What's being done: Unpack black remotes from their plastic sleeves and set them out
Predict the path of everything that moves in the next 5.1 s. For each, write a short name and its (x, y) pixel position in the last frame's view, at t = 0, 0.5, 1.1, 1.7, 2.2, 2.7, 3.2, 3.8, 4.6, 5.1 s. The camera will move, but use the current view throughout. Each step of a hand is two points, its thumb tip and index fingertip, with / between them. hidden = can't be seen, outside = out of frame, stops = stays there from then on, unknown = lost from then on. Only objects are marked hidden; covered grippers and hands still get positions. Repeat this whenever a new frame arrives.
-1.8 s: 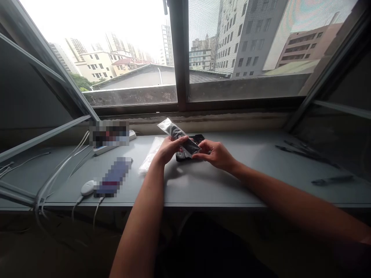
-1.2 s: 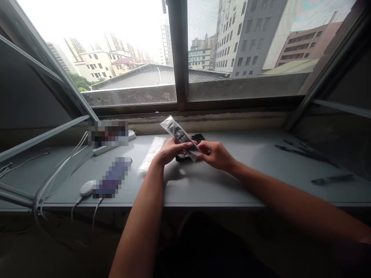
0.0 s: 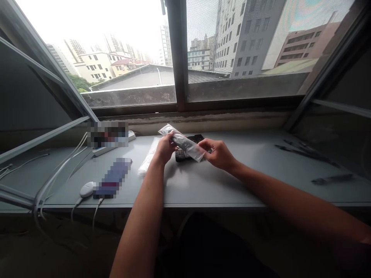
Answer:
black remote in a clear plastic sleeve: (183, 143) (184, 143) (188, 144) (193, 149) (196, 144) (191, 138) (192, 136) (207, 141) (211, 145) (212, 144)
left hand: (175, 130)/(179, 134) (175, 130)/(182, 131) (183, 131)/(183, 138) (193, 142)/(192, 148) (196, 149)/(203, 152) (192, 144)/(199, 138) (188, 136)/(192, 132) (174, 129)/(175, 130) (174, 129)/(175, 131) (181, 138)/(180, 138)
right hand: (197, 150)/(197, 150) (199, 139)/(193, 146) (194, 165)/(188, 174) unknown

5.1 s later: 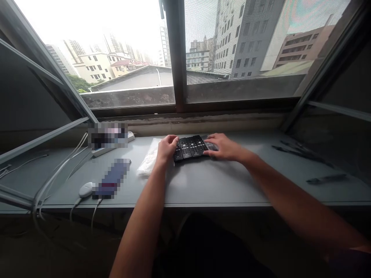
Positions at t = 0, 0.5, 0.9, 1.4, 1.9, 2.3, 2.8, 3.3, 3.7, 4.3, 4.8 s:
clear plastic sleeve: hidden hidden hidden hidden hidden (157, 143) (160, 134) (188, 138) (191, 134) (181, 137) (182, 132)
left hand: (180, 139)/(178, 139) (167, 140)/(165, 137) (167, 146)/(161, 146) (167, 146)/(162, 146) (166, 147)/(162, 144) (168, 147)/(165, 146) (164, 142)/(163, 130) (190, 139)/(190, 136) (190, 136)/(196, 135) (169, 129)/(170, 124) (174, 126)/(184, 128)
right hand: (205, 152)/(204, 142) (204, 157)/(198, 147) (204, 157)/(198, 147) (204, 157)/(198, 147) (204, 157)/(198, 147) (203, 157)/(198, 147) (203, 158)/(198, 147) (200, 159)/(195, 149) (195, 162)/(188, 158) (195, 153)/(196, 146) (201, 142)/(196, 143)

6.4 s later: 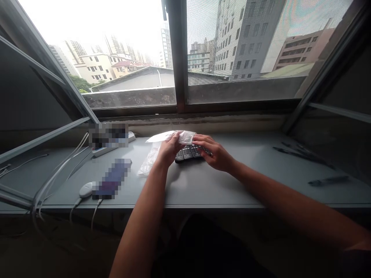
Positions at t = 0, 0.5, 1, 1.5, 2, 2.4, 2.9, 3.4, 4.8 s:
clear plastic sleeve: (171, 137) (178, 139) (179, 139) (175, 139) (177, 143) (177, 143) (175, 141) (173, 135) (166, 137)
left hand: (179, 134)/(182, 132) (182, 133)/(187, 137) (170, 130)/(176, 129) (158, 132)/(166, 128) (154, 134)/(164, 131) (153, 136)/(162, 131) (144, 132)/(159, 127) (181, 132)/(187, 135) (166, 131)/(170, 131)
right hand: (200, 151)/(190, 143) (197, 154)/(188, 145) (195, 158)/(188, 148) (196, 158)/(187, 143) (196, 160)/(188, 141) (196, 160)/(188, 144) (197, 157)/(190, 139) (196, 157)/(189, 135) (202, 161)/(193, 151)

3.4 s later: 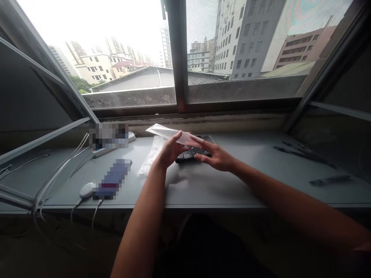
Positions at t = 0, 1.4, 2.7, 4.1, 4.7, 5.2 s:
black remote control: hidden (200, 145) (206, 133) (205, 138) (210, 143) (207, 142)
left hand: (181, 132)/(188, 134) (166, 131)/(170, 131) stops
right hand: (196, 157)/(190, 134) (202, 161)/(193, 151) (214, 131)/(215, 131) (208, 135)/(200, 136) stops

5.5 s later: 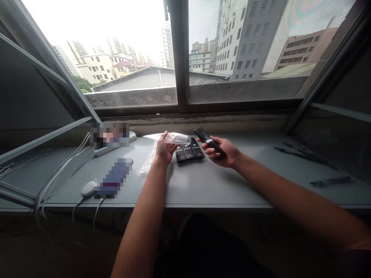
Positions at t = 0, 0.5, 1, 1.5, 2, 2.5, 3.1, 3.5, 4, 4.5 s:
black remote control: (210, 143) (208, 143) (206, 141) (210, 143) (207, 145) (207, 139) (196, 137) (202, 141) (196, 142) (205, 137)
left hand: (167, 131)/(172, 132) (167, 132)/(173, 132) (167, 132)/(173, 132) (168, 132)/(173, 132) (168, 132)/(173, 132) (166, 132)/(169, 134) (164, 132)/(168, 134) (163, 132)/(167, 132) (163, 132)/(169, 131) (165, 132)/(165, 131)
right hand: (209, 138)/(201, 138) (210, 136)/(201, 137) (209, 135)/(202, 137) (209, 134)/(204, 136) (208, 137)/(200, 139) (202, 147)/(203, 139) (200, 147)/(194, 132) (201, 144)/(198, 140) (197, 147)/(196, 142) (206, 147)/(207, 142)

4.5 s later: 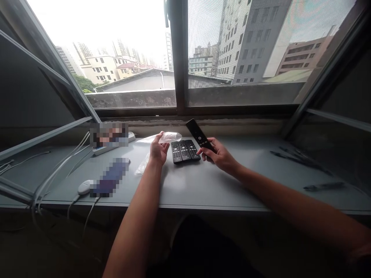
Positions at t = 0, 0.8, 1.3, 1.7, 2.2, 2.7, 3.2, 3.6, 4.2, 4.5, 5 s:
clear plastic sleeve: (165, 137) (162, 137) (166, 130) (173, 122) (177, 128) (177, 127) (172, 139) (176, 138) (179, 139) (179, 146) (180, 146)
black remote control: (201, 139) (192, 149) (186, 150) (187, 144) (189, 144) (187, 143) (180, 148) (182, 146) (184, 144) (182, 149) (182, 148)
left hand: (162, 133)/(162, 132) (173, 134)/(172, 132) (181, 136)/(180, 132) (184, 138)/(185, 139) (187, 140)/(180, 148) (181, 135)/(184, 140) (182, 137)/(182, 138) (190, 145)/(190, 143) (194, 158)/(198, 151) (183, 136)/(185, 137) (183, 135)/(183, 138)
right hand: (201, 150)/(203, 145) (198, 152)/(197, 155) (191, 164)/(192, 167) (193, 158)/(192, 163) (194, 155)/(194, 161) (193, 158)/(193, 162) (191, 168)/(186, 156) (190, 167)/(189, 163) (191, 162)/(193, 166) (190, 166)/(195, 170) (191, 165)/(191, 160)

